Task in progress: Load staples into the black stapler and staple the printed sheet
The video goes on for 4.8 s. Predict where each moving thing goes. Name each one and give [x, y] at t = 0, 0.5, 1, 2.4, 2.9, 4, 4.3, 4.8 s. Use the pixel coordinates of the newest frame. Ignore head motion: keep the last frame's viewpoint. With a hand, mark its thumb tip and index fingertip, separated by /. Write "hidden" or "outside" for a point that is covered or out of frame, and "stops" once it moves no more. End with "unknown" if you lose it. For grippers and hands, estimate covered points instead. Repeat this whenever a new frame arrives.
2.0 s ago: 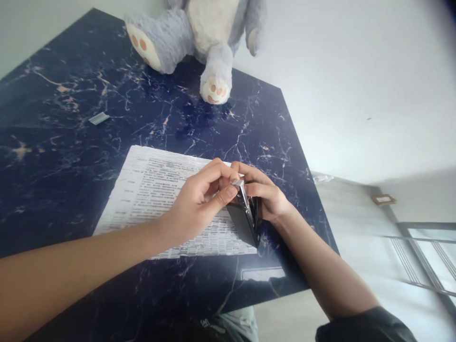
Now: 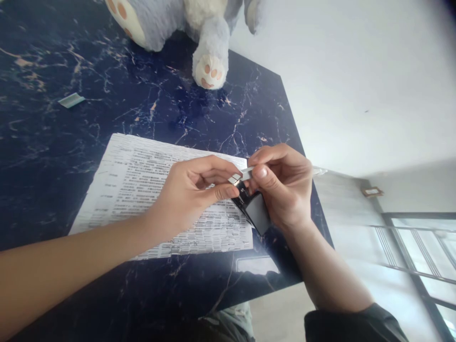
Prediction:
black stapler: [252, 207] [252, 207] [254, 209] [252, 212] [253, 213] [243, 215] [241, 213] [242, 207]
long silver staple strip: [247, 173] [246, 173] [243, 180] [245, 177] [242, 178] [248, 174] [247, 166] [245, 160]
left hand: [250, 190]/[242, 176] [251, 191]/[241, 177] [252, 197]/[240, 185] [249, 192]/[241, 181] [251, 193]/[241, 182] [243, 182]/[248, 174] [238, 178]/[242, 170] [238, 176]/[236, 164]
right hand: [253, 169]/[255, 168] [251, 170]/[256, 167] [250, 171]/[255, 171] [248, 171]/[246, 171] [243, 172]/[245, 173] [253, 168]/[253, 174] [253, 158]/[251, 166] [253, 149]/[247, 158]

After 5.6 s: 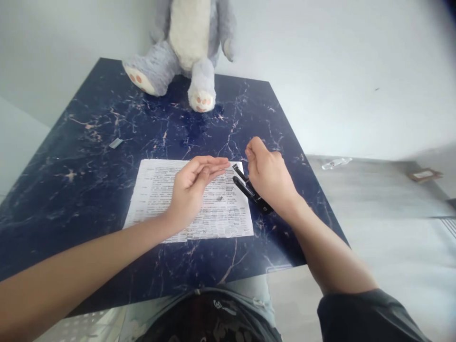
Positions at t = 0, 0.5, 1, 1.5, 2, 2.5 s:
left hand: [216, 167]/[223, 162] [205, 169]/[206, 178] [217, 203]/[218, 205] [218, 338]/outside unknown
right hand: [246, 151]/[243, 156] [237, 171]/[232, 169] [228, 172]/[227, 175] [240, 162]/[229, 164] outside outside

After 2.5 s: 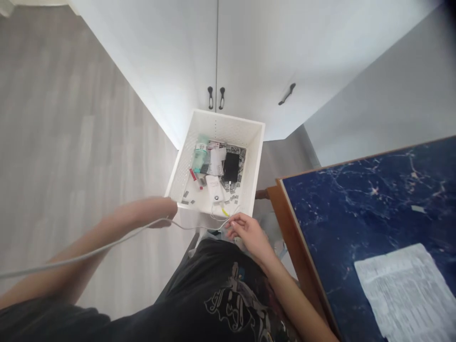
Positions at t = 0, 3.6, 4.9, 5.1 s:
long silver staple strip: [227, 225] outside hidden hidden
right hand: [229, 221]/[231, 223] outside outside outside

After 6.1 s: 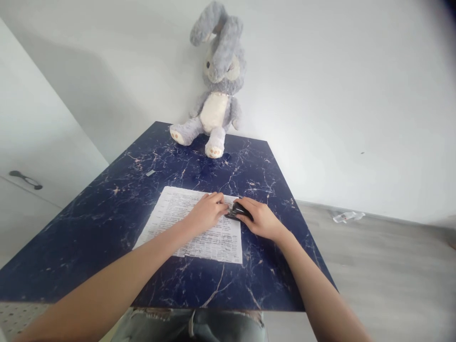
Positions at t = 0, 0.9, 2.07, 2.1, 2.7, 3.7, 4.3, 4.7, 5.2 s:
black stapler: [239, 212] [245, 211] [246, 208] [245, 209] [247, 216] [245, 214] [246, 213] [252, 215] [239, 225]
long silver staple strip: hidden [233, 204] [222, 194] [221, 194] [224, 200] [222, 208] [222, 209] [233, 213] hidden
left hand: [227, 209]/[228, 212] [228, 205]/[234, 203] [225, 197]/[228, 192] [225, 196]/[228, 193] [230, 202]/[233, 199] [234, 212]/[234, 210] [233, 212]/[234, 211] [233, 215]/[239, 209] [234, 227]/[233, 214]
right hand: [239, 215]/[234, 206] [242, 211]/[239, 202] [244, 208]/[240, 201] [244, 208]/[240, 201] [245, 207]/[239, 205] [243, 215]/[238, 205] [243, 214]/[239, 205] [251, 217]/[245, 209] [239, 230]/[235, 224]

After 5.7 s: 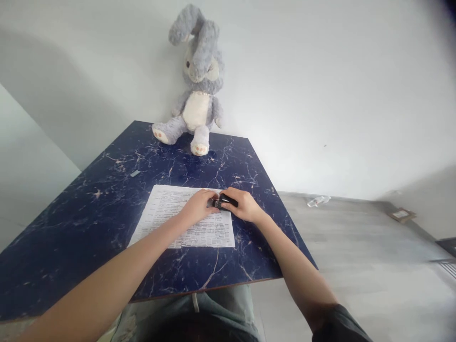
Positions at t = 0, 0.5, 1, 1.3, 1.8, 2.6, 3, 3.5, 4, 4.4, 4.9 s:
black stapler: [224, 201] [220, 202] [245, 189] [238, 186] [238, 194] [233, 197] [231, 198] [224, 201] [227, 199] [236, 199] [239, 201]
printed paper sheet: [185, 217] [185, 217] [185, 220] [187, 224] [187, 223] [184, 230] [184, 232] [183, 230] [184, 233] [186, 236] [186, 236]
left hand: [219, 211]/[219, 202] [217, 212]/[216, 200] [211, 212]/[215, 198] [202, 203]/[206, 196] [197, 191]/[209, 192] [216, 222]/[225, 210] [218, 225]/[228, 212] stops
right hand: [222, 204]/[220, 198] [219, 207]/[215, 198] [242, 191]/[241, 186] [233, 189]/[234, 187] [236, 198]/[236, 195] [230, 204]/[231, 200] [222, 201]/[229, 202] [218, 194]/[224, 200] [217, 197]/[224, 201] [237, 207]/[234, 201] [237, 207]/[235, 202]

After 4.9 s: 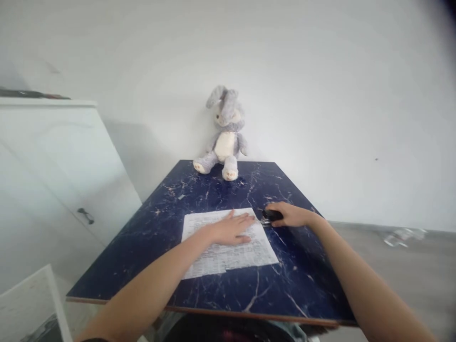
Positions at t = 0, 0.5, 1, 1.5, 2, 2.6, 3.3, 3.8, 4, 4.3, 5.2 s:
black stapler: [271, 217] [268, 216] [268, 215] [268, 216] [269, 214] [269, 215] [268, 214] [269, 215] [269, 214] [271, 214] [252, 215]
left hand: [250, 240]/[256, 218] [251, 240]/[258, 222] [250, 240]/[257, 221] [250, 240]/[257, 222] [251, 238]/[257, 225] [252, 237]/[260, 231] [251, 237]/[259, 230] [251, 237]/[258, 223] [251, 238]/[258, 224] [251, 240]/[258, 230] [225, 194]/[233, 200]
right hand: [270, 223]/[267, 218] [270, 223]/[266, 218] [270, 223]/[266, 218] [270, 224]/[266, 218] [271, 223]/[267, 217] [272, 224]/[267, 217] [272, 223]/[265, 216] [271, 223]/[265, 216] [272, 224]/[266, 216] [277, 219]/[273, 214] [264, 219]/[252, 213]

